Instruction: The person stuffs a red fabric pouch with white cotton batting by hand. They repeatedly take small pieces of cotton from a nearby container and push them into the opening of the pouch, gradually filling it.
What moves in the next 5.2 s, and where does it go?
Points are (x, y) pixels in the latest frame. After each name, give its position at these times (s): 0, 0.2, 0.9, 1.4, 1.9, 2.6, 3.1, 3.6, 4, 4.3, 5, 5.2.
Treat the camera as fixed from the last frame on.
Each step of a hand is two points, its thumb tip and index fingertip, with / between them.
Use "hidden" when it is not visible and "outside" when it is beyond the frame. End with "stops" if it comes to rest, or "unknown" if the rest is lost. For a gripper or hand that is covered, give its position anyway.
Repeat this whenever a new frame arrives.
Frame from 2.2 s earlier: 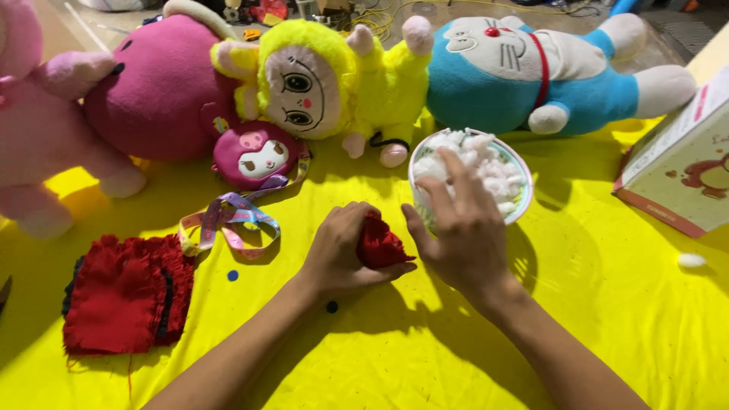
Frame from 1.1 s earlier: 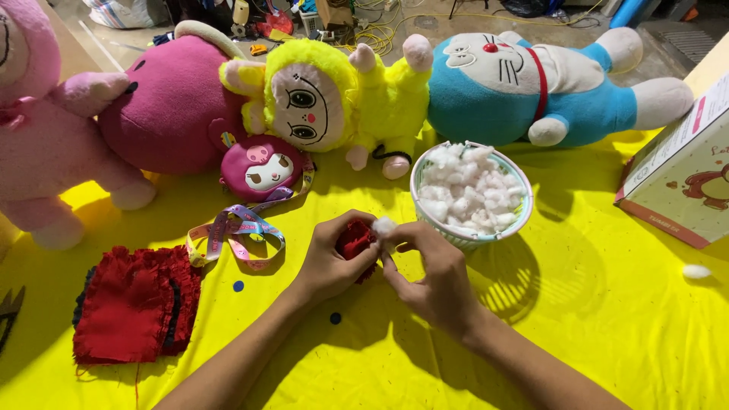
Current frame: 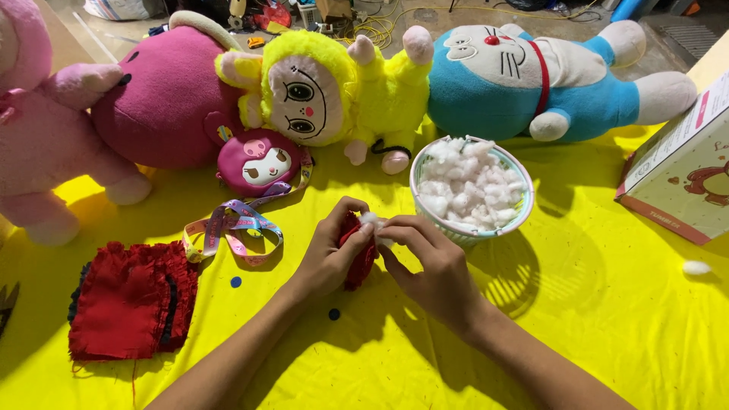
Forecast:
red fabric pouch: (359, 253) (359, 253) (361, 249) (367, 259) (373, 251) (374, 252) (371, 247) (367, 247) (368, 251) stops
tiny white cotton tuft: hidden hidden hidden (381, 232) (394, 243) hidden hidden hidden hidden hidden hidden hidden
left hand: (364, 227)/(369, 219) (364, 227)/(370, 219) (382, 238)/(384, 227) (363, 235)/(387, 231) (372, 227)/(381, 225) (374, 226)/(385, 227) (375, 222)/(382, 225) (372, 220)/(379, 226) stops
right hand: (379, 246)/(373, 229) (382, 245)/(376, 241) (424, 206)/(434, 185) (390, 242)/(383, 227) (394, 249)/(381, 234) (397, 244)/(386, 231) (386, 248)/(384, 239) (378, 255)/(374, 236) (376, 260)/(376, 248) (384, 250)/(373, 244) (384, 247)/(379, 228) (374, 252)/(378, 215)

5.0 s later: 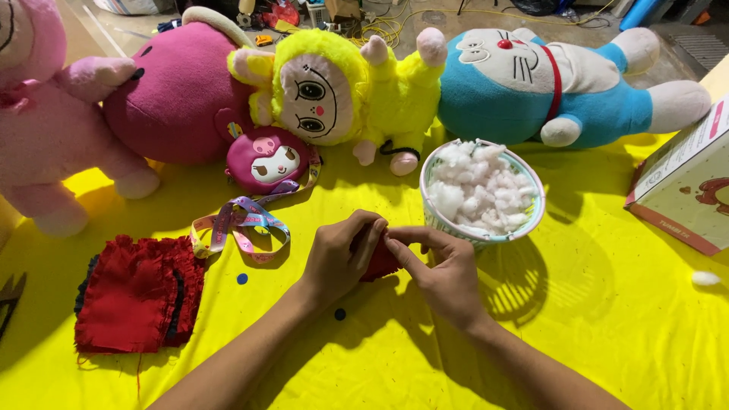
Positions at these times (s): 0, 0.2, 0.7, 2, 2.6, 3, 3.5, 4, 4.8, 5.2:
red fabric pouch: (378, 257) (376, 257) (380, 258) (370, 250) (373, 245) (367, 247) (369, 248) (371, 248) (373, 256) (374, 247)
left hand: (380, 221)/(384, 226) (379, 217)/(384, 224) (374, 221)/(381, 231) (350, 212)/(396, 229) (375, 225)/(372, 225) (370, 221)/(378, 223) (374, 221)/(382, 222) (371, 219)/(381, 220) (375, 216)/(383, 221) (361, 212)/(375, 213)
right hand: (391, 249)/(387, 230) (382, 254)/(387, 217) (380, 255)/(397, 234) (380, 269)/(396, 211) (379, 268)/(389, 231) (381, 261)/(388, 226) (375, 267)/(392, 224) (376, 267)/(391, 234) (375, 278)/(387, 251) (381, 265)/(391, 228)

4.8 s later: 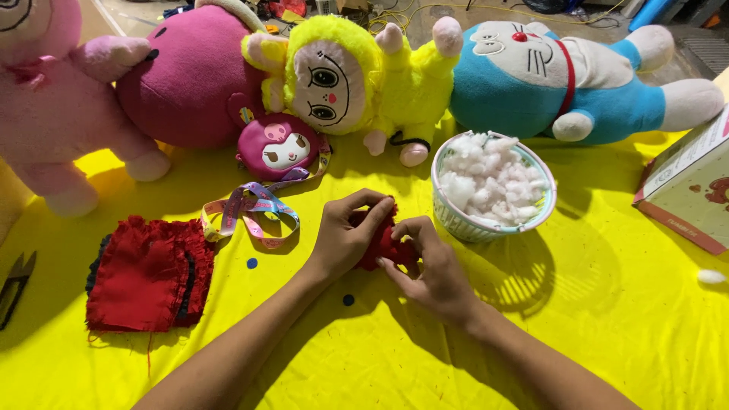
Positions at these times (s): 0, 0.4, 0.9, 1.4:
right hand: (386, 263)/(399, 237) (393, 250)/(406, 213) (387, 261)/(402, 215) (393, 247)/(406, 224)

